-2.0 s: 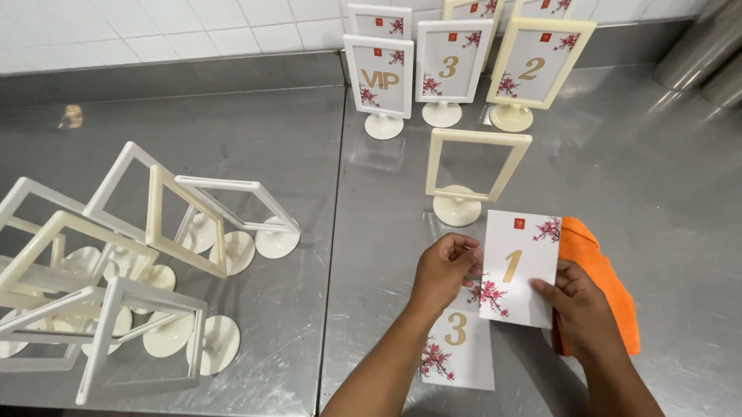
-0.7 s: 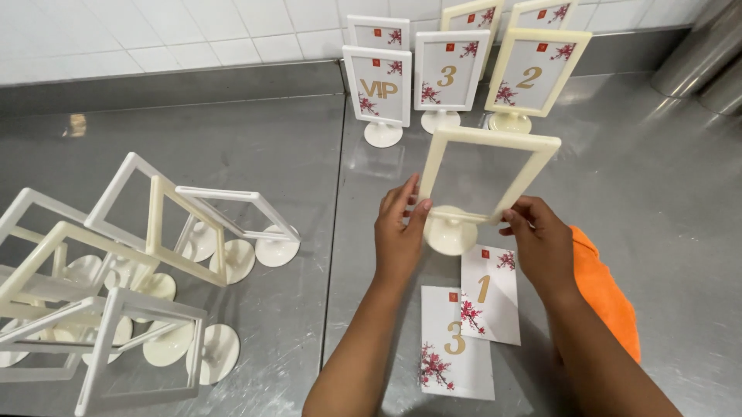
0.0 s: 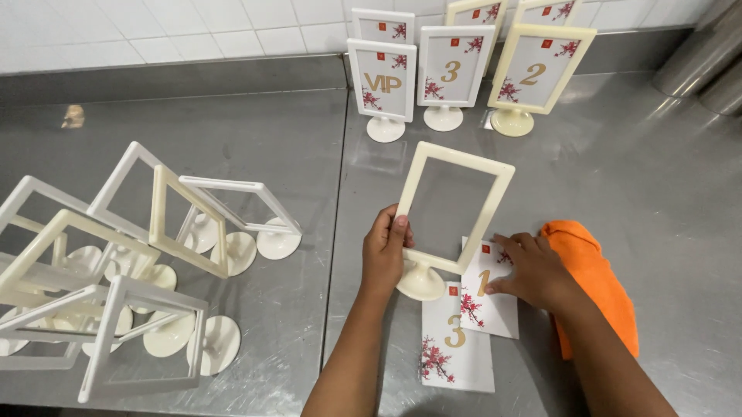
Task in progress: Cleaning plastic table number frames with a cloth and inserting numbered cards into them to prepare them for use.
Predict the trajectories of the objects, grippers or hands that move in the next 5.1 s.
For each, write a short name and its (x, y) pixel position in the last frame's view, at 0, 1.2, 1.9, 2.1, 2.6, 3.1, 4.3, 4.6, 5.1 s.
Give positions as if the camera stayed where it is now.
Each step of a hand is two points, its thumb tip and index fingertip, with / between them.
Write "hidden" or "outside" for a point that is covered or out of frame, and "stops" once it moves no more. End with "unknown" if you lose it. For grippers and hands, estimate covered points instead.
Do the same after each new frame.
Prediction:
cream plastic sign frame: (450, 218) (461, 230) (453, 231) (449, 231) (456, 245) (460, 248) (478, 194) (470, 196) (470, 196)
number 1 card: (488, 287) (490, 288) (494, 286) (542, 223) (578, 145) (526, 178) (489, 161) (470, 180) (468, 192)
clear plastic sheet: hidden (468, 216) (463, 191) (462, 192) (470, 207) (475, 213) hidden hidden hidden
left hand: (399, 216)/(408, 209) (425, 234)/(423, 225) (418, 231)/(416, 223) (416, 229)/(415, 228) (425, 237)/(421, 239) (430, 242)/(425, 242) (445, 199)/(441, 189) (445, 202)/(442, 193) (430, 220)/(416, 207)
right hand: (483, 287)/(498, 242) (524, 216)/(495, 206) (507, 262)/(512, 243) (579, 214)/(588, 193) (630, 150)/(659, 138) (576, 158)/(580, 140) (493, 208)/(493, 199) (484, 206)/(485, 190) (491, 221)/(506, 207)

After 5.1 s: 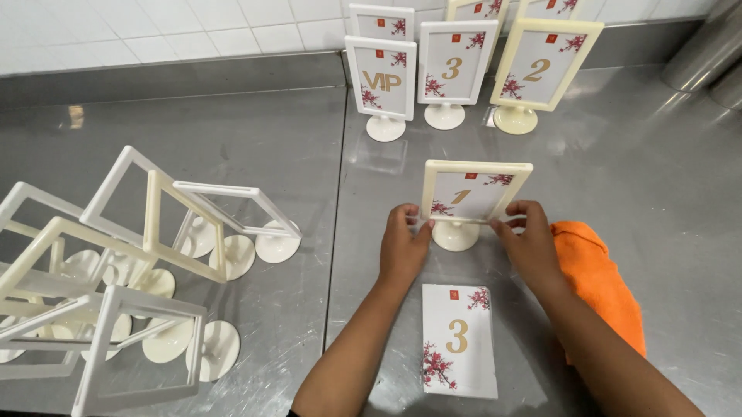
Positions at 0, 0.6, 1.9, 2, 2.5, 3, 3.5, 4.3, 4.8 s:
cream plastic sign frame: (472, 199) (467, 160) stops
number 1 card: (470, 196) (465, 156) stops
orange cloth: (603, 284) (603, 284) (587, 316) (586, 310) (476, 306) (473, 289) (500, 286) (496, 305) (509, 302)
left hand: (431, 224)/(416, 210) (443, 214)/(422, 185) (446, 243)/(505, 241) (444, 243)/(503, 239) (443, 246)/(498, 239) (439, 248)/(496, 241) (445, 251)/(496, 245) (444, 250)/(491, 235) (435, 248)/(481, 234)
right hand: (493, 224)/(508, 210) (483, 216)/(501, 186) (554, 266)/(560, 247) (551, 289)/(563, 252) (488, 300)/(457, 278) (492, 290)/(475, 264) (525, 286)/(503, 259) (511, 317)/(493, 289) (526, 314)/(507, 282)

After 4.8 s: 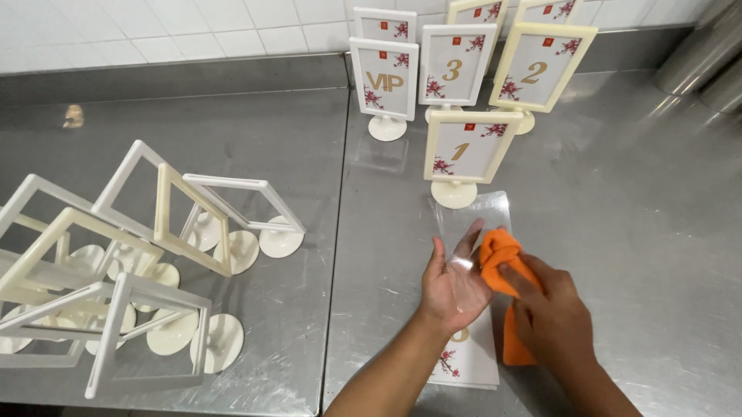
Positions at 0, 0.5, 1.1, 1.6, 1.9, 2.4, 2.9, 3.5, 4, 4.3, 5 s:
orange cloth: (509, 280) (504, 264) (513, 246) (507, 257) (503, 265) (576, 273) (594, 285) (575, 276) (487, 266) (515, 242) (469, 287)
clear plastic sheet: (478, 248) (485, 255) (492, 258) (494, 257) (491, 257) (484, 250) (486, 275) (476, 254) (488, 257) (484, 256) (482, 252)
left hand: (437, 236)/(481, 222) (446, 239)/(496, 238) (452, 241)/(505, 229) (450, 242)/(506, 236) (449, 237)/(498, 233) (464, 242)/(488, 224) (495, 255)/(469, 220) (433, 234)/(493, 227) (449, 238)/(511, 235) (443, 236)/(494, 224) (442, 233)/(498, 238)
right hand: (524, 300)/(506, 269) (523, 282)/(505, 253) (526, 265)/(516, 231) (519, 277)/(510, 240) (520, 284)/(506, 257) (560, 269)/(576, 238) (499, 315)/(508, 307) (555, 264)/(563, 236) (492, 285)/(477, 259) (520, 250)/(504, 221) (482, 296)/(458, 288)

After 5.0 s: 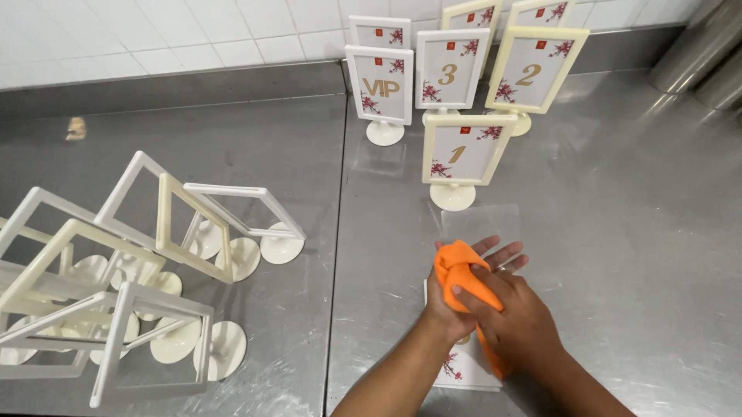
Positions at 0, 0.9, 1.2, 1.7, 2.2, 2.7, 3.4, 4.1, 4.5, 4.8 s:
orange cloth: (468, 290) (473, 298) (510, 281) (505, 275) (518, 255) (523, 250) (471, 299) (550, 265) (573, 262) (573, 262)
clear plastic sheet: (481, 255) (474, 248) (475, 249) (479, 254) (484, 257) (491, 258) (476, 252) (500, 267) (538, 280) (555, 281)
left hand: (441, 237)/(497, 240) (435, 237)/(503, 244) (434, 237)/(485, 231) (439, 241)/(492, 235) (443, 242)/(499, 233) (456, 246)/(508, 234) (437, 238)/(478, 223) (480, 262)/(501, 233) (504, 276)/(502, 257) (521, 295)/(515, 262)
right hand: (482, 299)/(458, 290) (503, 315)/(464, 302) (523, 298)/(503, 269) (516, 287)/(499, 267) (524, 273)/(507, 245) (526, 270)/(514, 242) (493, 311)/(465, 295) (554, 256)/(557, 228) (577, 260)/(580, 233) (589, 262)/(604, 237)

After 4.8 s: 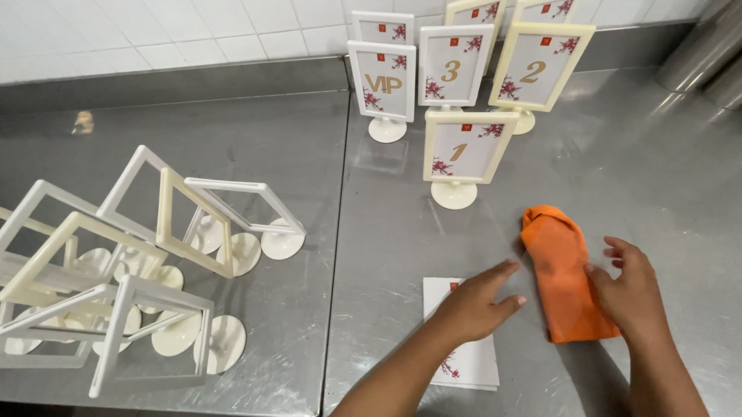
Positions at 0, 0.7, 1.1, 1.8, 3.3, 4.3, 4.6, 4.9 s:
cream plastic sign frame: (467, 153) (468, 155) (471, 207) (467, 247) (461, 262) stops
number 1 card: (465, 151) (467, 152) (470, 204) (471, 209) (473, 226) (474, 228) (471, 232) (467, 233)
clear plastic sheet: (556, 284) hidden hidden hidden (537, 145) (486, 184) (477, 205) (468, 232)
left hand: (521, 297)/(516, 264) (443, 182)/(423, 156) (439, 204)/(442, 210) (437, 238)/(442, 241) (434, 248)/(432, 257) (437, 251)/(434, 258) (436, 249)/(431, 256) (432, 247)/(427, 257)
right hand: (591, 265)/(607, 240) (495, 187)/(506, 155) (490, 229)/(500, 209) (537, 231)/(537, 211) (582, 139)/(585, 113) (535, 173)/(534, 160) (526, 184)/(523, 173) (522, 190)/(513, 184)

